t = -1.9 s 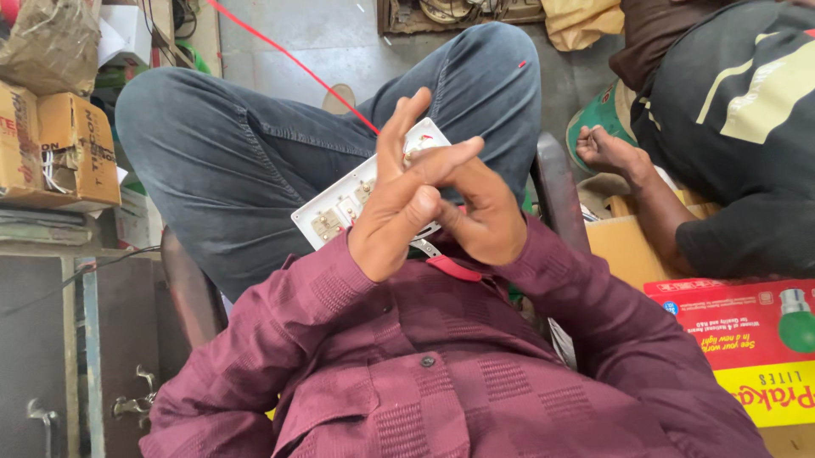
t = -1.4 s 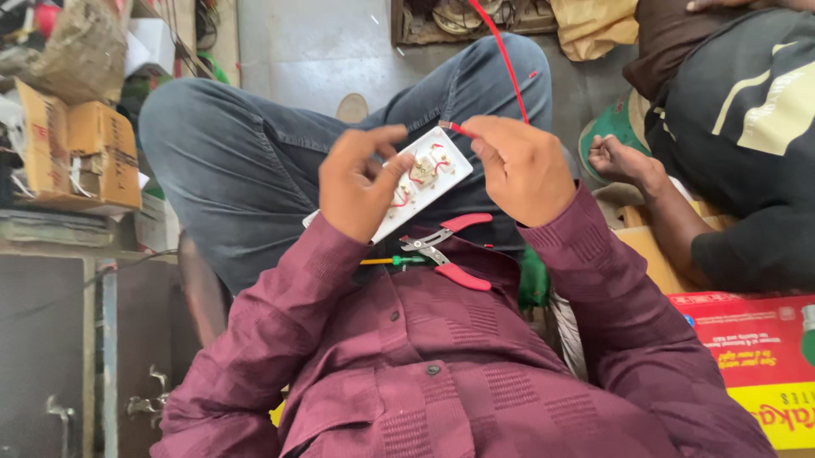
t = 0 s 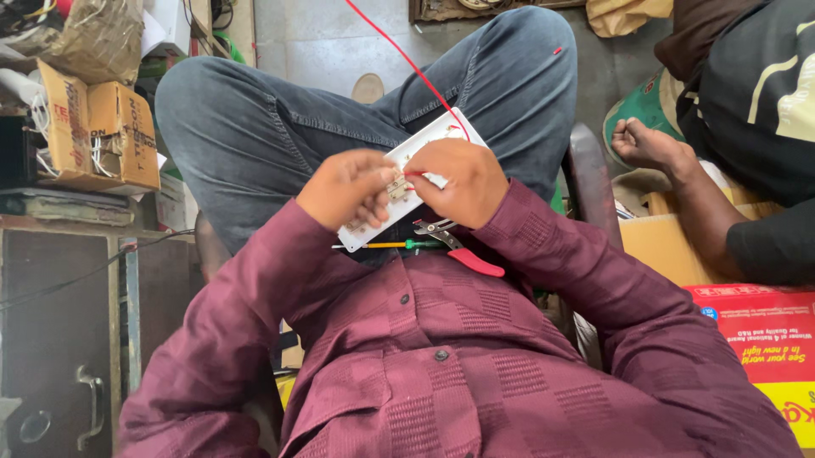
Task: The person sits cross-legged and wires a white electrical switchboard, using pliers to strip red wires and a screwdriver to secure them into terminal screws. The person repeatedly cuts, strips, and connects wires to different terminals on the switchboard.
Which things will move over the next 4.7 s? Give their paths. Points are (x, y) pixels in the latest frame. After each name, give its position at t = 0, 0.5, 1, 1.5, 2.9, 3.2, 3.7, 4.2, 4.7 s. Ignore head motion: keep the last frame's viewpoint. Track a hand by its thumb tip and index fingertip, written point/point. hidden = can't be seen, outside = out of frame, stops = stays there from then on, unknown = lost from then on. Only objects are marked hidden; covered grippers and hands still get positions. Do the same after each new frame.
long red wire: (415, 67) (415, 74) (420, 80) (439, 93) (403, 86) (392, 85) (402, 89) (397, 90) (390, 94)
left hand: (388, 180)/(386, 156) (404, 179)/(403, 185) (402, 182)/(404, 189) (397, 187)/(394, 190) (385, 207)/(389, 191) (390, 212)/(396, 201) stops
right hand: (415, 181)/(413, 172) (418, 186)/(413, 179) (418, 184)/(415, 179) (417, 184)/(418, 177) (419, 202)/(421, 200) (415, 204)/(422, 201) (411, 207)/(415, 200) stops

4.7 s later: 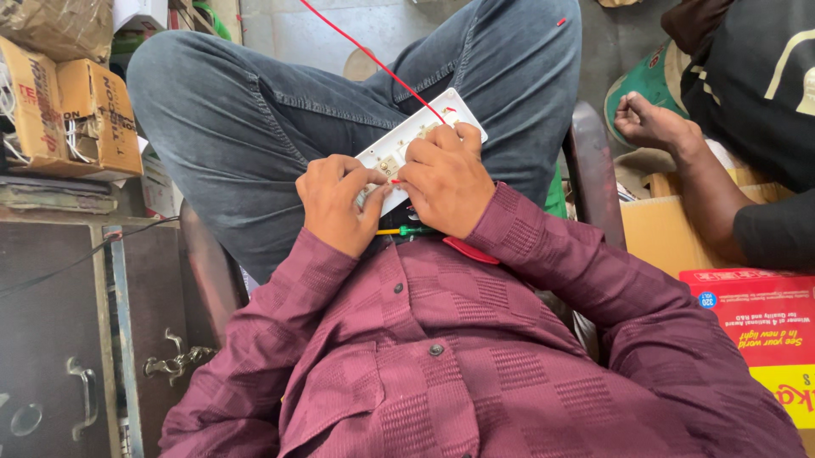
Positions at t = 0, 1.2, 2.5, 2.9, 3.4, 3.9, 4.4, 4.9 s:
white electrical switchboard: (391, 154) (395, 153) (407, 150) (409, 145) (410, 145) (409, 144) (408, 145) (400, 148)
green and yellow screwdriver: (401, 230) (401, 230) (401, 227) (410, 231) (433, 220) (436, 136) (408, 149) (392, 163)
left hand: (385, 192)/(383, 181) (389, 187)/(386, 177) (387, 199)/(382, 160) (388, 188)/(385, 158) (389, 182)/(388, 161) (400, 172)/(400, 164) stops
right hand: (403, 186)/(406, 181) (405, 182)/(411, 178) (428, 235)/(415, 225) (434, 228)/(427, 220) (436, 234)/(428, 216) (477, 132)/(462, 135) (452, 153)/(431, 145) (432, 175)/(430, 161)

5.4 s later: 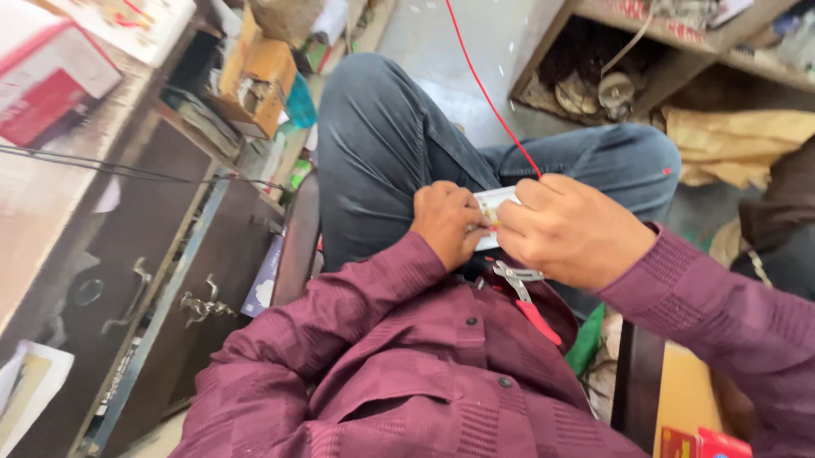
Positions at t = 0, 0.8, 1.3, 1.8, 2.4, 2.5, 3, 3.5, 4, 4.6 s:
long red wire: (485, 94) (485, 94) (528, 132) (515, 213) (348, 160) (345, 151) (358, 153) (346, 156) (342, 145) (444, 123)
red-handled wire stripper pliers: (523, 294) (523, 294) (523, 294) (526, 293) (531, 293) (534, 296) (487, 278) (457, 282) (490, 275) (508, 266)
green and yellow screwdriver: (494, 229) (498, 225) (474, 300) (459, 277) stops
left hand: (484, 232)/(485, 225) (482, 230)/(485, 224) (490, 198)/(528, 186) (507, 186)/(502, 181) (404, 250)/(410, 246) (406, 248)/(409, 244) (413, 246)/(410, 244) (422, 256)/(418, 250) (409, 240)/(408, 234) (451, 251)/(456, 244)
right hand: (520, 242)/(528, 239) (528, 237)/(528, 230) (489, 314)/(490, 296) (509, 323)/(513, 278) (533, 325)/(525, 269) (539, 327)/(535, 276) (495, 303)/(466, 282) (463, 300)/(448, 294) (493, 329)/(468, 278) (489, 288)/(493, 234)

